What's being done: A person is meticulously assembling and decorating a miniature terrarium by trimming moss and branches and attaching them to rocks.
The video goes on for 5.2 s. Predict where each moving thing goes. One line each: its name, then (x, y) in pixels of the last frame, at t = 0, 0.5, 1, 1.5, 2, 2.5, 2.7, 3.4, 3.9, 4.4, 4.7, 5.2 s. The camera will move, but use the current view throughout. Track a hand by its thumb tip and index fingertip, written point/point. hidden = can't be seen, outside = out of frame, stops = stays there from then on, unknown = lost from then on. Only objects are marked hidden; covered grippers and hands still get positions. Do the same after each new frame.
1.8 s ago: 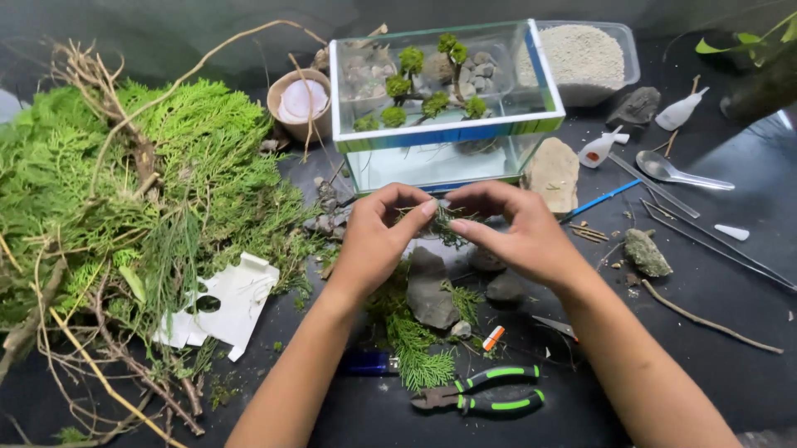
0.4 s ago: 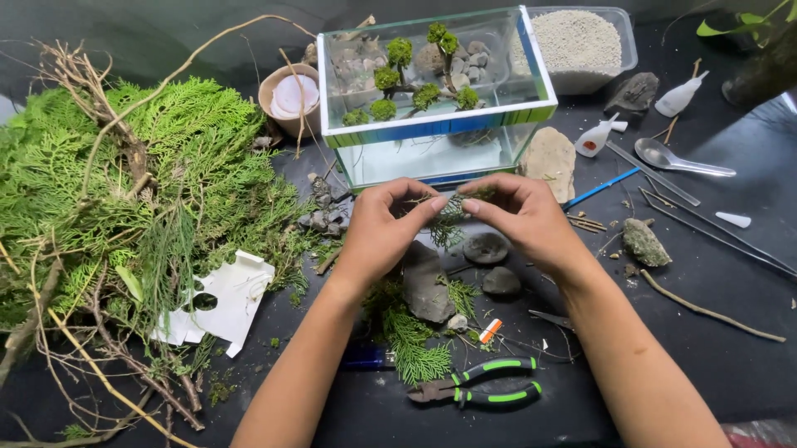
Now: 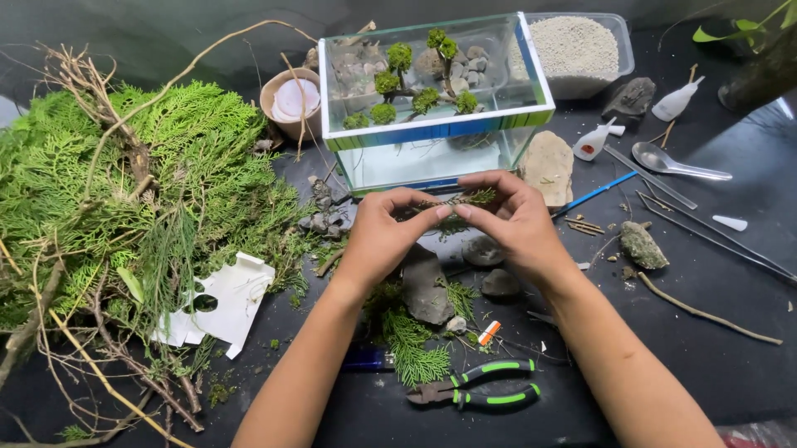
small green conifer sprig: (452, 212) (450, 214) (455, 212) (434, 206) (449, 212) (451, 216) (438, 207) (454, 216) (453, 211) (457, 217) (455, 218) (451, 223)
left hand: (448, 209)/(447, 202) (450, 208)/(447, 200) (450, 210)/(449, 202) (419, 185)/(418, 182) (447, 208)/(441, 188) (444, 212)/(449, 209) (430, 197)/(430, 195) (446, 211)/(448, 209) (437, 210)/(440, 206) (444, 214)/(448, 215) (440, 215)/(444, 215) (449, 223)/(454, 218)
right hand: (457, 215)/(459, 181) (456, 219)/(463, 174) (465, 218)/(467, 173) (477, 207)/(471, 187) (458, 215)/(462, 172) (462, 221)/(466, 176) (471, 218)/(469, 181) (459, 202)/(455, 202) (492, 179)/(483, 180) (467, 198)/(466, 197) (498, 174)/(493, 180) (456, 211)/(453, 209)

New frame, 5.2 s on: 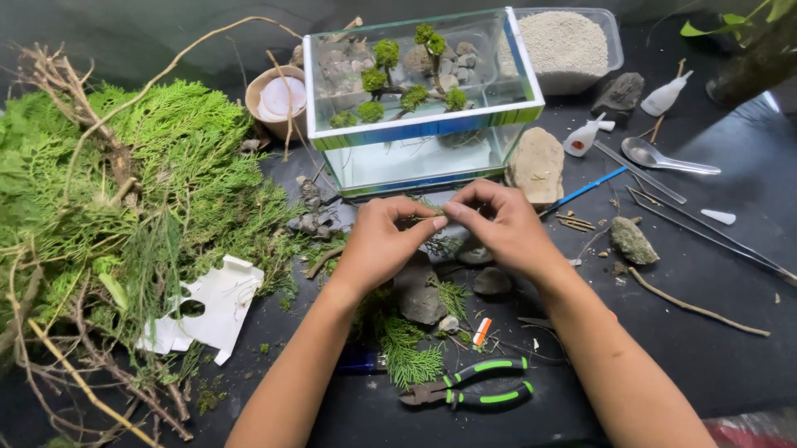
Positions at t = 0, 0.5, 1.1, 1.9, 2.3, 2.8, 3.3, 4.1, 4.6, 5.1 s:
orange-handled scissors: (560, 326) (560, 326) (577, 321) (487, 227) (480, 231) (478, 230) (497, 220) (492, 203) (520, 241) (499, 252)
left hand: (439, 222)/(444, 217) (421, 198)/(427, 196) (425, 207)/(432, 198) (427, 212)/(429, 211) (429, 215)/(433, 214) (424, 207)/(436, 207) (418, 202)/(430, 200) (449, 229)/(454, 212) (423, 202)/(425, 211) (416, 193)/(422, 194)
right hand: (445, 210)/(442, 208) (542, 230)/(539, 223) (612, 342)/(611, 324) (510, 262)/(542, 240) (499, 263)/(533, 244) (505, 257)/(530, 244) (522, 252)/(536, 236) (473, 233)/(495, 189) (524, 279)/(539, 257) (515, 286)/(527, 274)

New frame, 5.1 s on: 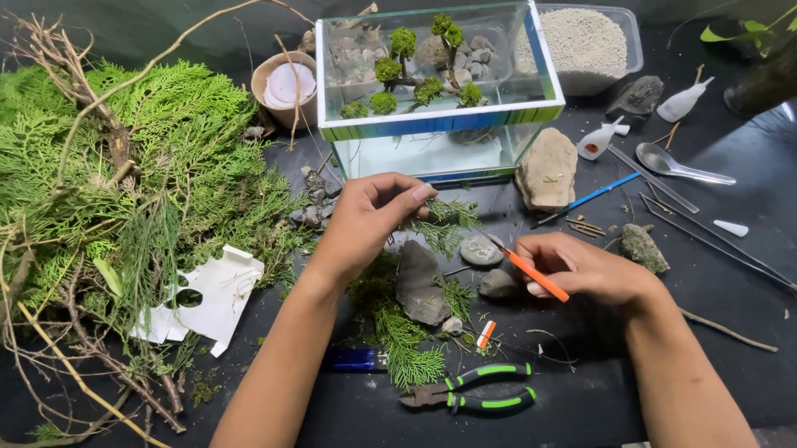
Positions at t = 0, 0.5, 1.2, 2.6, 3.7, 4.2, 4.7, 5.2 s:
small green conifer sprig: (446, 219) (452, 221) (450, 223) (447, 216) (419, 212) (425, 217) (424, 215) (433, 212)
orange-handled scissors: (512, 256) (509, 253) (506, 266) (510, 209) (470, 253) (476, 248) (476, 257) (488, 243)
left hand: (430, 191)/(435, 192) (437, 193)/(444, 194) (437, 198)/(442, 199) (434, 205)/(436, 183) (416, 190)/(417, 166) (423, 199)/(425, 175) stops
right hand: (526, 292)/(538, 279) (521, 284)/(535, 276) (515, 304)/(537, 291) (485, 232)/(511, 195) (472, 285)/(484, 295) (477, 281)/(494, 286) (481, 293)/(502, 291) (489, 287)/(505, 268)

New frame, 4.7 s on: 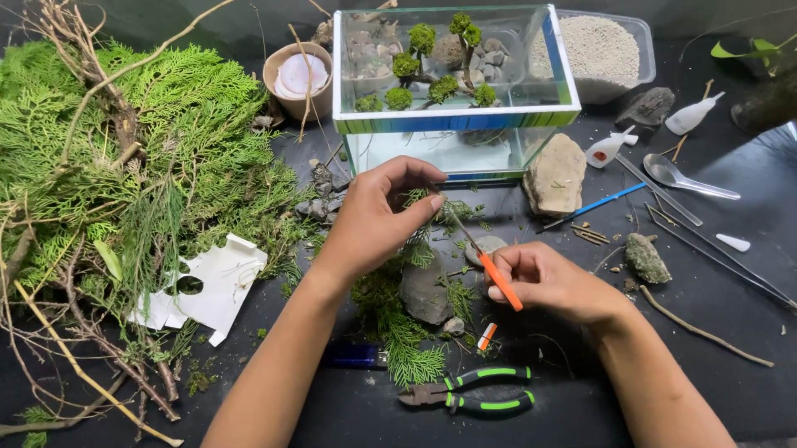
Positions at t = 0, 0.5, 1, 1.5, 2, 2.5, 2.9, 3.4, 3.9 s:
orange-handled scissors: (483, 258) (496, 244) (491, 247) (490, 251) (491, 251) (496, 253) (495, 252) (491, 246) (535, 207)
left hand: (436, 200)/(442, 174) (442, 203)/(440, 172) (448, 205)/(446, 173) (443, 206)/(443, 178) (449, 208)/(447, 180) (448, 215)/(442, 182) (449, 213)/(434, 191) (451, 205)/(427, 192) (445, 201)/(426, 174)
right hand: (487, 294)/(507, 293) (495, 288)/(511, 270) (488, 285)/(507, 274) (488, 289)/(506, 286) (489, 287)/(508, 284) (493, 290)/(514, 277) (495, 295)/(518, 273) (505, 279)/(522, 264) (510, 244)/(515, 217)

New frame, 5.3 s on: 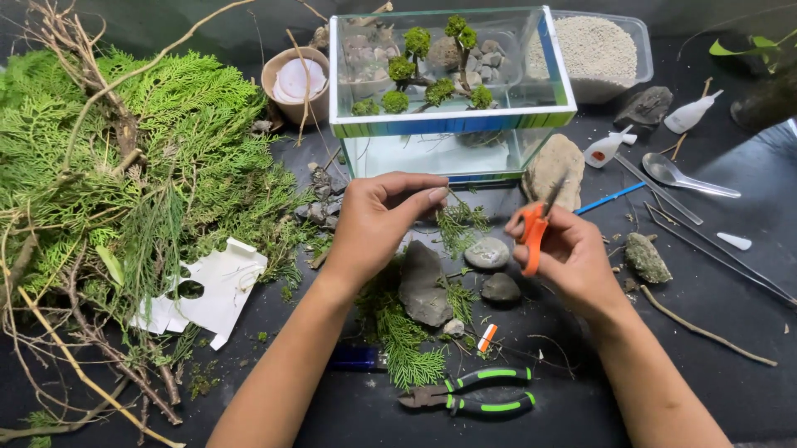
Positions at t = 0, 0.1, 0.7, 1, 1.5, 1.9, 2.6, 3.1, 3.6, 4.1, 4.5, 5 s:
small green conifer sprig: (458, 218) (461, 218) (450, 207) (445, 205) (455, 211) (453, 209) (452, 209) (467, 215) (461, 212) stops
orange-handled scissors: (539, 218) (525, 229) (500, 264) (499, 265) (489, 258) (489, 259) (500, 263) (489, 255) (485, 252) (484, 249) (486, 249) (493, 244)
left hand: (442, 194)/(448, 181) (438, 192)/(446, 179) (431, 188)/(432, 162) (426, 180)/(424, 155) (437, 187)/(435, 162) (436, 187)/(434, 162) (432, 190)/(435, 167) (448, 202)/(452, 182) (446, 197)/(448, 179) (447, 195)/(449, 178) (449, 199)/(451, 181) (441, 192)/(446, 175)
right hand: (508, 253)/(512, 231) (511, 268)/(507, 251) (505, 304)/(522, 294) (502, 309)/(518, 300) (491, 292)/(503, 291) (491, 292)/(510, 292) (500, 296)/(515, 293) (491, 292)/(506, 287) (483, 287)/(498, 285) (484, 283)/(500, 284) (485, 283)/(499, 280) (488, 276)/(504, 279)

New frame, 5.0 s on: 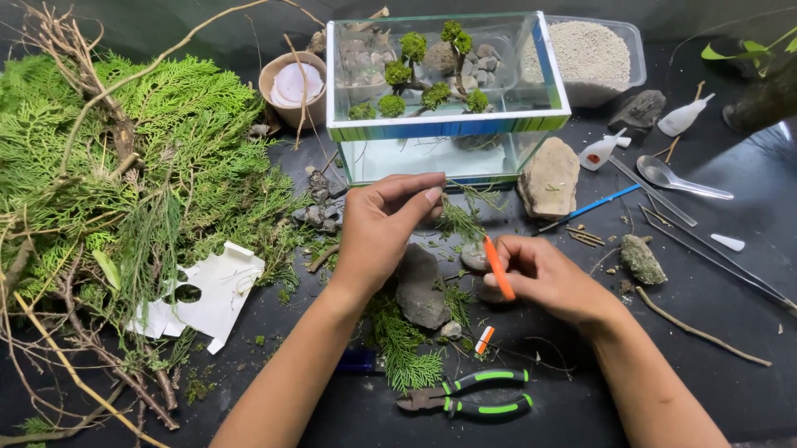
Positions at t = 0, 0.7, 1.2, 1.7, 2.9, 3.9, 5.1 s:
small green conifer sprig: (460, 212) (459, 204) (473, 211) (491, 219) (462, 221) (466, 228) (467, 229)
orange-handled scissors: (489, 246) (524, 243) (521, 228) (561, 211) (509, 266) (509, 276) (509, 275)
left hand: (437, 194)/(443, 178) (434, 189)/(431, 176) (450, 197)/(437, 186) (471, 218)/(457, 208) (450, 222)/(447, 205) (455, 232)/(455, 213) (456, 233)/(458, 216)
right hand: (485, 278)/(501, 281) (526, 291)/(510, 275) (518, 272)/(491, 245) (517, 230)/(562, 189) (526, 308)/(548, 296) (527, 316)/(542, 310) (526, 318)/(546, 307)

